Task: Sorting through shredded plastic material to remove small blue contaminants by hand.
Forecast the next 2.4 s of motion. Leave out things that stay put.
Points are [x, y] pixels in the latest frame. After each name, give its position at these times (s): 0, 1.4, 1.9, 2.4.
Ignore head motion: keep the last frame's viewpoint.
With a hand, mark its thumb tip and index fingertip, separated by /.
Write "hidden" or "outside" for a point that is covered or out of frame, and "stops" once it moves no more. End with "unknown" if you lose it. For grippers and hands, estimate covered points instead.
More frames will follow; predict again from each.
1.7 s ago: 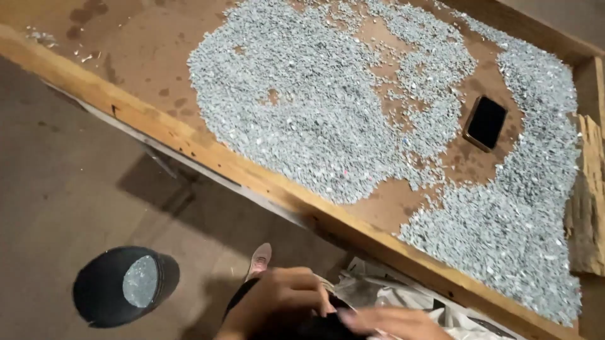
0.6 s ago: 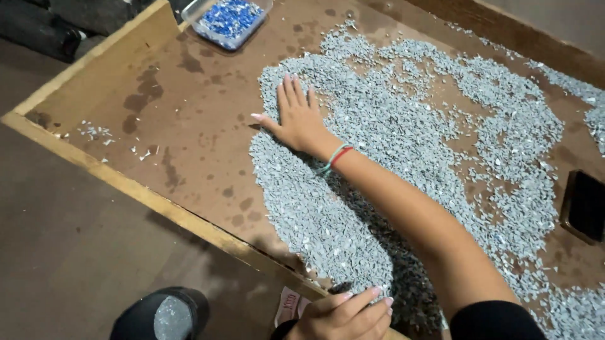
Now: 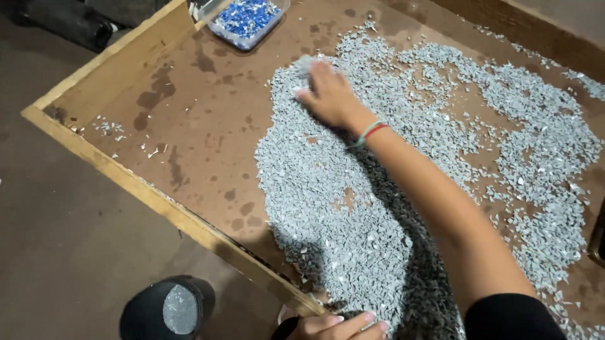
right hand: [297, 91]/[309, 70] [289, 134]/[300, 95] [346, 113]/[347, 104] [348, 119]/[348, 113]

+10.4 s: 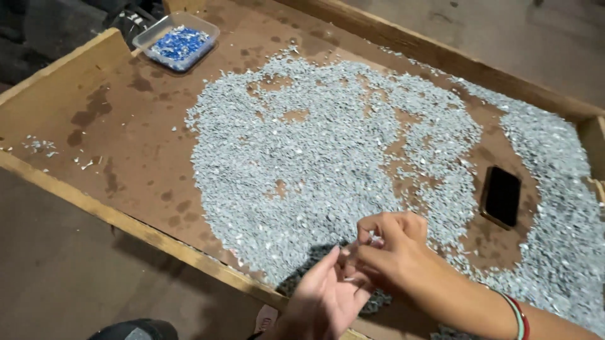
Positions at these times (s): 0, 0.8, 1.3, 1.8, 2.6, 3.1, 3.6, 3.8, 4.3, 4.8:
tiny blue plastic fragment: hidden [298, 233] [247, 213] [192, 197] [193, 196] [192, 198] [191, 197] [191, 198] [189, 197] [203, 193]
left hand: [339, 246]/[370, 240] [288, 215]/[317, 196] [234, 198]/[259, 176] [174, 186]/[191, 157] [176, 185]/[190, 157] [174, 187]/[189, 157] [174, 186]/[188, 158] [174, 186]/[188, 158] [171, 186]/[185, 158] [188, 180]/[208, 154]
right hand: [362, 267]/[357, 257] outside unknown

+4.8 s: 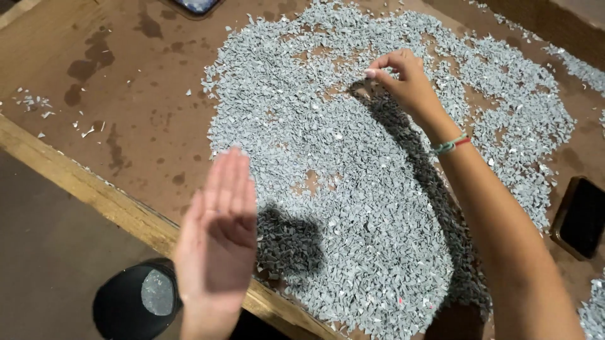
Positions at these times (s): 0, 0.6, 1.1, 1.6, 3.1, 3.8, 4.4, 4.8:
tiny blue plastic fragment: [216, 212] [211, 214] [211, 214] hidden [258, 223] stops
left hand: [197, 194]/[225, 156] [189, 200]/[217, 159] [192, 201]/[219, 160] [318, 221]/[350, 217] [240, 203]/[273, 172] stops
right hand: [368, 75]/[369, 79] [358, 86]/[366, 82] [362, 78]/[368, 82] [335, 247]/[333, 225] [354, 77]/[353, 69] [351, 77]/[353, 70] [350, 77]/[352, 70] [355, 77]/[355, 68]

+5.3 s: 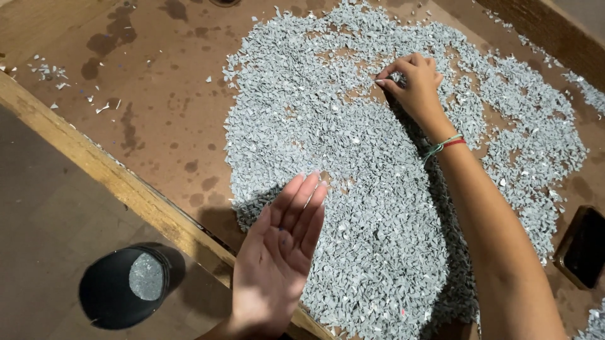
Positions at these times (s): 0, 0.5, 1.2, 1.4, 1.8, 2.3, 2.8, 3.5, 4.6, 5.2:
tiny blue plastic fragment: [280, 229] [280, 228] [301, 237] [293, 233] [230, 196] [217, 199] [215, 197] stops
left hand: [265, 208]/[299, 179] [264, 208]/[299, 179] [291, 213]/[325, 187] [282, 207]/[315, 183] [213, 178]/[241, 142] [196, 181]/[227, 142] [194, 181]/[224, 143] [188, 177]/[220, 140] stops
right hand: [378, 84]/[382, 77] [375, 83]/[381, 76] [402, 127]/[405, 121] [405, 138]/[415, 141] [301, 165]/[318, 113] [297, 129]/[308, 82] [307, 140]/[324, 100] [316, 179]/[313, 166] [310, 170]/[308, 160] [308, 175]/[296, 161]

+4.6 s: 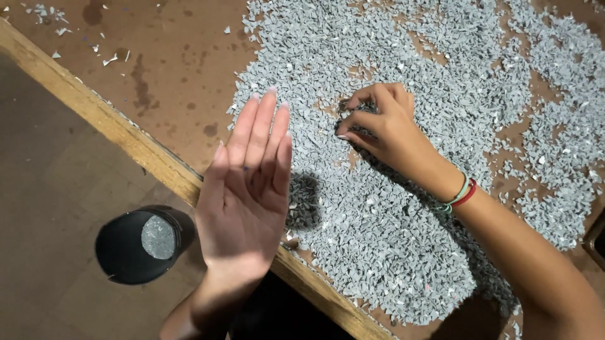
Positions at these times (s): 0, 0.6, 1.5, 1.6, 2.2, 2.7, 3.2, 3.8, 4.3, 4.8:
pile of grey shredded plastic: [363, 127] [363, 127] [363, 127] [363, 127] [363, 127] [363, 127] [363, 127] [363, 127] [363, 127] [380, 131]
tiny blue plastic fragment: [245, 168] [246, 169] [244, 169] [244, 169] [241, 170] [241, 172] [241, 175] [250, 180] [295, 208] [274, 192]
left hand: [220, 149]/[254, 105] [221, 150]/[255, 105] [219, 150]/[253, 105] [219, 150]/[252, 105] [217, 150]/[251, 107] [216, 150]/[250, 106] [215, 157]/[251, 110] [232, 165]/[261, 120] [277, 187]/[313, 146] [243, 169]/[279, 126]
right hand: [344, 142]/[343, 132] [343, 148]/[331, 132] [351, 137]/[346, 122] [348, 134]/[344, 121] [341, 130]/[341, 118] [340, 131]/[341, 117] [340, 134]/[339, 121] [352, 129]/[351, 119] [389, 158]/[387, 151] [301, 196]/[320, 130]

